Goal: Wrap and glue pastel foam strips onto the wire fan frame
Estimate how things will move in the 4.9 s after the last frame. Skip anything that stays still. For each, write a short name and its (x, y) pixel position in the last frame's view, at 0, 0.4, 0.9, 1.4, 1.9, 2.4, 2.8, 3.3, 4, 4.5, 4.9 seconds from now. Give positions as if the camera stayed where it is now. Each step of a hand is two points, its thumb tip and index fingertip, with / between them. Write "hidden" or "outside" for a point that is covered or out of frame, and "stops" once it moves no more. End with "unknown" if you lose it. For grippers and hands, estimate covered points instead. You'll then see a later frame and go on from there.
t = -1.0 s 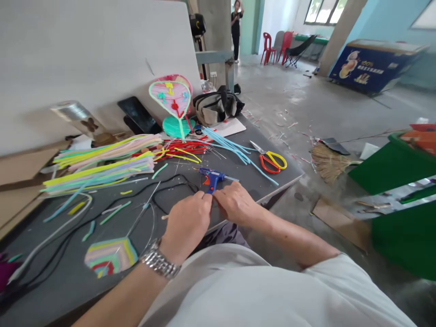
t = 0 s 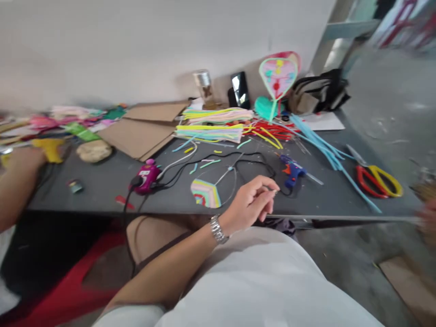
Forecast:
thin wooden stick: (272, 191) (251, 190) (229, 190) (230, 204) (231, 221) (232, 238) (232, 226) (217, 213) (220, 192) (221, 183) (222, 197)
left hand: (276, 191)/(274, 192) (246, 183)/(243, 192) (230, 192)/(229, 189) (232, 210)/(232, 217) (228, 195)/(231, 200) (229, 237)/(228, 246) (225, 223)/(226, 232) (216, 213)/(221, 217) (230, 202)/(231, 203) (197, 206)/(198, 209) (209, 212)/(215, 207)

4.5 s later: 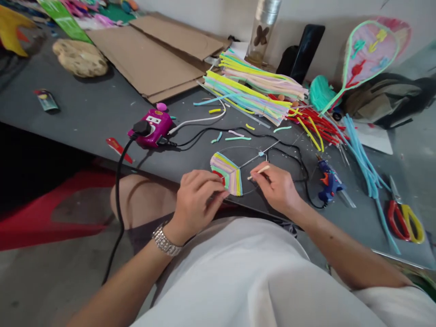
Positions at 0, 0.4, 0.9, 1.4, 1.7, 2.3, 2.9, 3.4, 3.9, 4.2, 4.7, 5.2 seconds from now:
thin wooden stick: (259, 173) (257, 190) (252, 190) (254, 159) (251, 161) (251, 160) (251, 160) (246, 164) (284, 147) (297, 146) hidden hidden
left hand: (224, 191)/(223, 194) (230, 199)/(239, 196) (231, 200)/(239, 197) (239, 190)/(239, 177) (241, 191)/(240, 177) (240, 190)/(240, 177) (239, 190)/(240, 178) (237, 190)/(240, 178) (233, 190)/(241, 179) (229, 188)/(238, 180) (225, 184)/(235, 179) (225, 180)/(230, 182)
right hand: (255, 173)/(253, 181) (250, 193)/(245, 198) (243, 192)/(244, 199) (249, 161)/(244, 165) (244, 162)/(240, 168) (245, 161)/(242, 168) (244, 162)/(241, 170) (240, 164)/(238, 171) (280, 144)/(271, 148) (292, 142)/(293, 148) (322, 132)/(314, 134) (256, 107)/(255, 95)

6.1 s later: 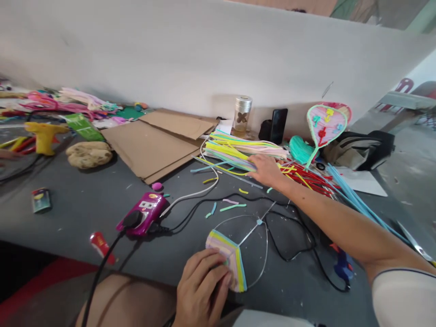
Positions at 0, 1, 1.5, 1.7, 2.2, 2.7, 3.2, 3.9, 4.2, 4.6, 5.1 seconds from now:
wire fan frame with pastel stripes: (238, 246) (238, 249) (237, 249) (235, 253) (239, 262) (227, 220) (225, 250) (238, 243) (246, 221) (239, 235) (236, 236)
long light blue fuzzy strip: (208, 167) (208, 167) (223, 158) (282, 211) (328, 219) (333, 224) (274, 236) (273, 218) (285, 213) (282, 224) (278, 221)
left hand: (221, 274)/(229, 274) (222, 273)/(229, 272) (229, 293)/(231, 271) (223, 300)/(229, 281) (223, 305)/(234, 308) (196, 192)/(197, 192) (222, 215)/(215, 216) (228, 218)/(231, 210) (212, 218)/(218, 212) (225, 226)/(217, 226) (227, 232)/(219, 232)
right hand: (249, 170)/(248, 161) (212, 162)/(212, 165) (233, 160)/(231, 166) (281, 213)/(282, 215) (315, 210)/(312, 206) (316, 209)/(312, 208) (255, 239)/(256, 241) (239, 214)/(246, 205) (259, 196)/(265, 192) (251, 210)/(258, 204) (249, 209)/(255, 202)

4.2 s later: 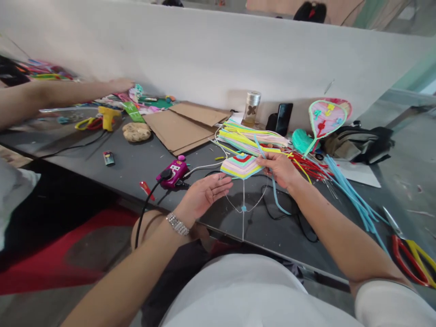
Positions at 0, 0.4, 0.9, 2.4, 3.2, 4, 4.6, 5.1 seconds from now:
wire fan frame with pastel stripes: (243, 180) (237, 186) (235, 186) (236, 190) (236, 193) (235, 195) (237, 202) (237, 200)
long light blue fuzzy strip: (272, 175) (267, 179) (265, 178) (250, 197) (241, 204) (268, 220) (271, 207) (258, 205)
left hand: (220, 175)/(225, 174) (228, 178)/(223, 180) (229, 181)/(224, 184) (219, 190)/(216, 188) (215, 190)/(211, 196) (219, 191)/(216, 197) (219, 190)/(215, 194) (219, 188)/(215, 191)
right hand: (254, 161)/(260, 163) (246, 167)/(253, 168) (245, 167)/(251, 168) (236, 194)/(232, 197) (222, 202)/(226, 208) (231, 200)/(233, 212) (246, 210)/(240, 209) (247, 208)/(244, 210)

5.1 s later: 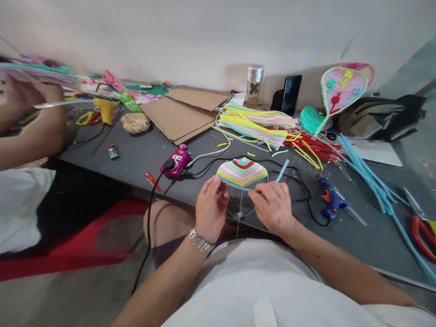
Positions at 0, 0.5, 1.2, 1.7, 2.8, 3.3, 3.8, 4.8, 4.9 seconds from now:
wire fan frame with pastel stripes: (242, 187) (235, 174) (246, 183) (244, 187) (243, 187) (243, 188) (242, 189) (240, 185) (238, 185)
long light blue fuzzy strip: (264, 192) (252, 198) (275, 182) (272, 189) (286, 186) (287, 186) (286, 190) (273, 181) (274, 180)
left hand: (222, 176)/(218, 179) (211, 166)/(207, 170) (221, 175)/(218, 176) (218, 175)/(212, 175) (219, 175)/(216, 170) (218, 173)/(219, 173) (221, 177)/(219, 182) (238, 190)/(239, 190) (239, 190)/(237, 190)
right hand: (253, 195)/(250, 197) (245, 217)/(238, 213) (249, 181)/(250, 189) (239, 190)/(244, 193) (238, 193)/(243, 194) (238, 193)/(242, 194) (241, 193)/(246, 194) (241, 187)/(246, 192) (240, 188)/(246, 192)

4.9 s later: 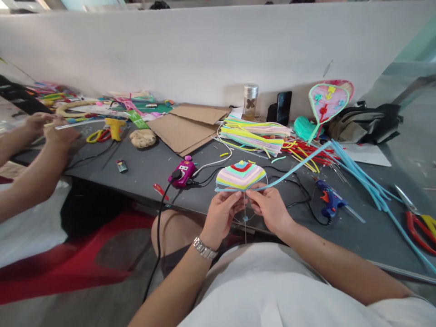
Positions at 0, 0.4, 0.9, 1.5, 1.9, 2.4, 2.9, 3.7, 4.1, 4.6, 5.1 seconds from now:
wire fan frame with pastel stripes: (243, 189) (238, 190) (234, 190) (236, 191) (233, 191) (233, 190) (236, 191) (235, 191) (235, 191) (233, 190) (230, 190)
long light blue fuzzy strip: (275, 183) (270, 191) (249, 191) (257, 190) (257, 191) (257, 199) (257, 199) (258, 196) (255, 197) (252, 196) (256, 190)
left hand: (244, 193)/(242, 194) (238, 192)/(237, 199) (235, 192)/(234, 198) stops
right hand: (245, 191)/(250, 195) (243, 193)/(250, 198) (243, 194)/(242, 197) (245, 194)/(242, 199) (242, 194)/(239, 196) (240, 200)/(234, 199) (242, 199)/(238, 201) (244, 198)/(240, 199) (243, 197)/(239, 198) (240, 196)/(237, 198) (236, 192)/(239, 198)

